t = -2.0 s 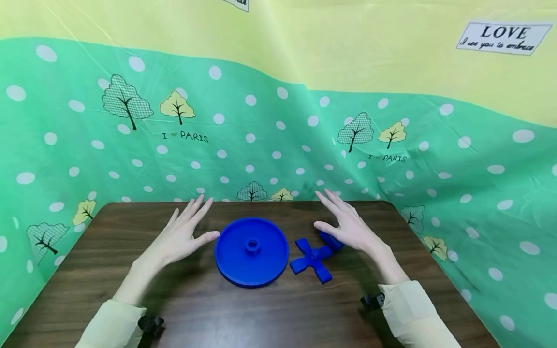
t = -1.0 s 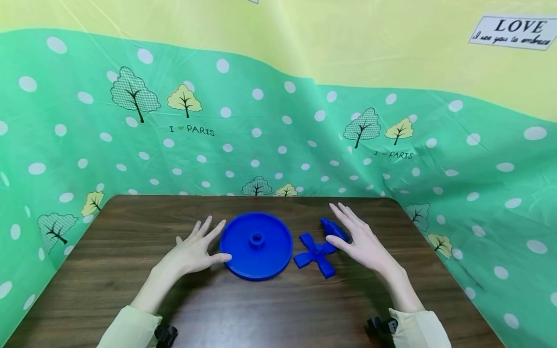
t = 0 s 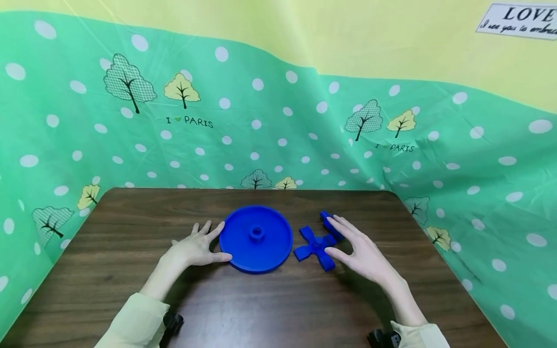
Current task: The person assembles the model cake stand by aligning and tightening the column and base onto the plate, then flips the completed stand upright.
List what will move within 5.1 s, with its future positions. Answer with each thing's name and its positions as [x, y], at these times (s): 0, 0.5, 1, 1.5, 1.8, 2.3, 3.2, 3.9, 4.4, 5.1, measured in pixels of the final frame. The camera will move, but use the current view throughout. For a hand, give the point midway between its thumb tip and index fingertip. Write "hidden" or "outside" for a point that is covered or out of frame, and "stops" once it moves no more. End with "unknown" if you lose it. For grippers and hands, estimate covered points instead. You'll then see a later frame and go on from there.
blue cylindrical column: [332, 226] [332, 226] [332, 226] [332, 226] [332, 226] [332, 226] [332, 226] [332, 223] [333, 220] [334, 202]
right hand: [336, 235] [335, 247] [334, 258] [334, 264] [334, 265] [333, 262] [352, 230] [348, 229] [350, 223] [350, 200]

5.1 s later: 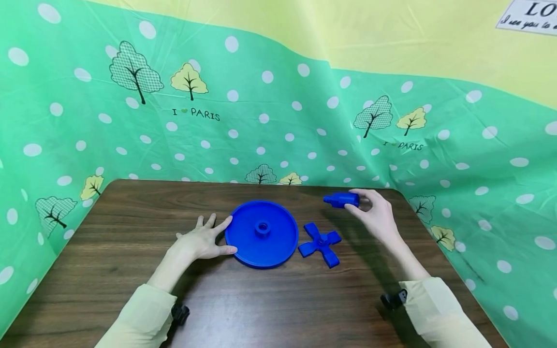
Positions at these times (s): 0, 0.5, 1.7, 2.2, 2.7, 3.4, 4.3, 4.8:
blue cylindrical column: [343, 200] [317, 191] [273, 208] [266, 215] [265, 221] stops
right hand: [358, 199] [333, 189] [280, 203] [273, 211] [270, 214] stops

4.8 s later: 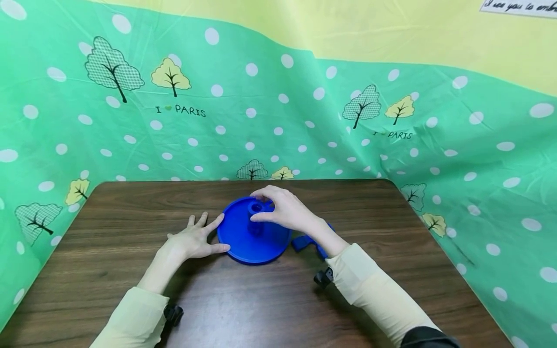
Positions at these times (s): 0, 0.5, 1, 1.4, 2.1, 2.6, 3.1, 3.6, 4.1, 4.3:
right hand: [258, 209] [259, 210] [259, 210] [258, 211] [258, 211] [257, 210] [256, 211] [259, 209] [296, 203] [305, 201]

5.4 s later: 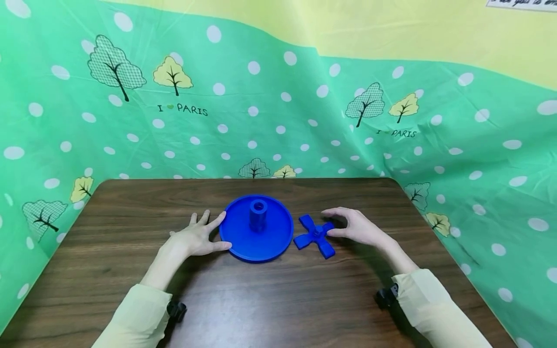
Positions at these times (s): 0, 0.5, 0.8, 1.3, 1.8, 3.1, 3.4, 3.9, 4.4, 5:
blue cross-shaped base: [315, 235] [315, 235] [317, 236] [319, 232] [322, 223] [288, 175] [276, 179] [263, 187] [258, 194] [260, 199]
right hand: [334, 224] [337, 231] [338, 232] [340, 228] [345, 219] [315, 177] [303, 180] [292, 187] [286, 194] [288, 201]

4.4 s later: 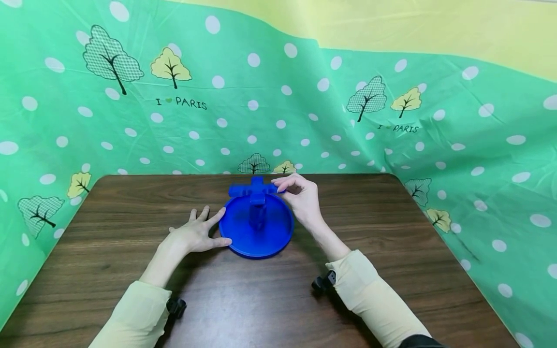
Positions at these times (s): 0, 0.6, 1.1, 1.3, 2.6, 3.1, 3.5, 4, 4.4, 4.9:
right hand: [285, 190] [287, 197] [283, 196] [283, 196] [288, 196] [285, 206] [290, 187] [277, 183] [281, 187] [286, 200]

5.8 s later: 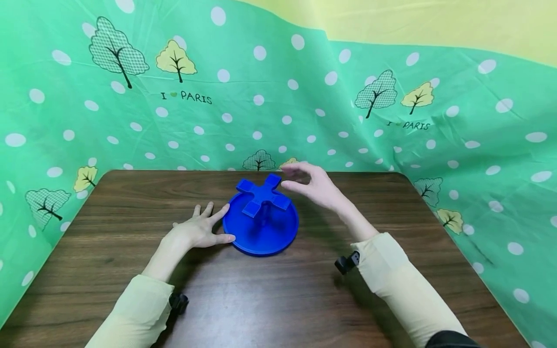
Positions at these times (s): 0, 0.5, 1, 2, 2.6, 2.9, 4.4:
right hand: [290, 177] [281, 182] [289, 190] [293, 195] [285, 187] [290, 193] [283, 184]

